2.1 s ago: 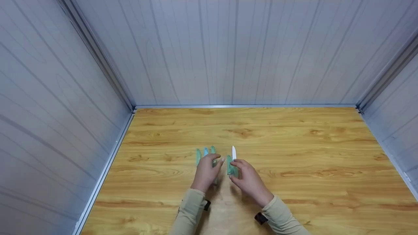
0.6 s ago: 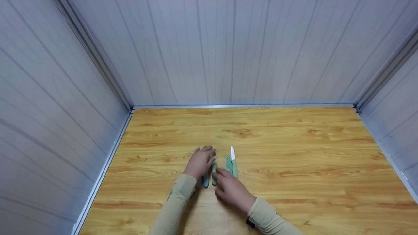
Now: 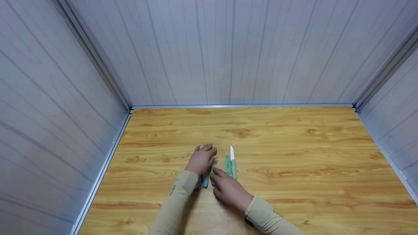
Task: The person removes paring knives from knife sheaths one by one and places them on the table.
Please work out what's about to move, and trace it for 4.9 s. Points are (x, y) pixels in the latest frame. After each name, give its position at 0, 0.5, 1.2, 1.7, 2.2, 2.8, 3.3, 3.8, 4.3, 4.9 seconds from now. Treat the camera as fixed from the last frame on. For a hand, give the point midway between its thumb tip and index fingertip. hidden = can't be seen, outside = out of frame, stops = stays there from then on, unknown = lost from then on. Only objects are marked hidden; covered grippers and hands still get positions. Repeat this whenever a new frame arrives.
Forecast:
green paring knife with white blade: (212, 170) (212, 167) (212, 165) (212, 164) (213, 163) (215, 160) (217, 160) (218, 160) (220, 161) (224, 164)
left hand: (214, 151) (213, 151) (213, 151) (213, 151) (214, 151) (213, 152) (214, 152) (215, 154) (214, 155) (214, 161)
right hand: (209, 179) (209, 178) (208, 176) (208, 173) (207, 171) (211, 169) (213, 166) (215, 166) (222, 169) (227, 176)

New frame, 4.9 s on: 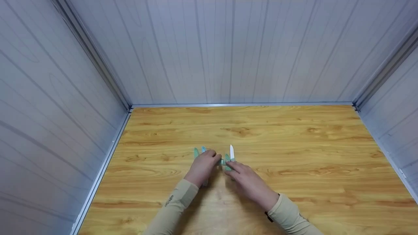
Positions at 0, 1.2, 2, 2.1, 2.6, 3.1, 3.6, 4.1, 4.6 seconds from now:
green paring knife with white blade: (223, 163) (230, 169) (233, 172) (233, 172) (237, 174) (241, 177) (242, 181) (246, 183) (246, 184)
green knife sheath: (220, 161) (225, 168) (228, 171) (229, 172) (232, 175) (236, 179) (239, 182) (241, 184) (242, 185)
left hand: (214, 160) (223, 167) (227, 170) (228, 170) (231, 172) (235, 176) (238, 178) (241, 181) (241, 182)
right hand: (226, 175) (233, 180) (236, 183) (237, 183) (240, 185) (242, 185) (245, 183) (248, 182) (249, 183)

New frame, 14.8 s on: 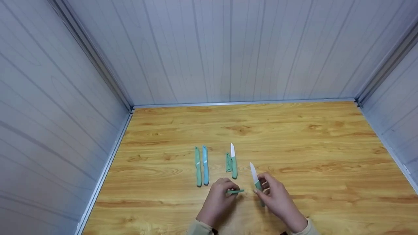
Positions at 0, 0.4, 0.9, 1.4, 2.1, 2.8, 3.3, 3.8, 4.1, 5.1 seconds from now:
green paring knife with white blade: (257, 183) (255, 185) (254, 186) (253, 186) (252, 185) (252, 176) (251, 167) (249, 163) stops
green knife sheath: (235, 192) (235, 188) (236, 186) (237, 186) (235, 183) (238, 170) (239, 162) (239, 160) stops
left hand: (238, 191) (237, 188) (236, 186) (235, 183) (233, 180) (235, 167) (236, 159) (237, 156) stops
right hand: (253, 184) (250, 186) (249, 186) (248, 186) (248, 186) (249, 175) (249, 166) (247, 161) (247, 160) (246, 158)

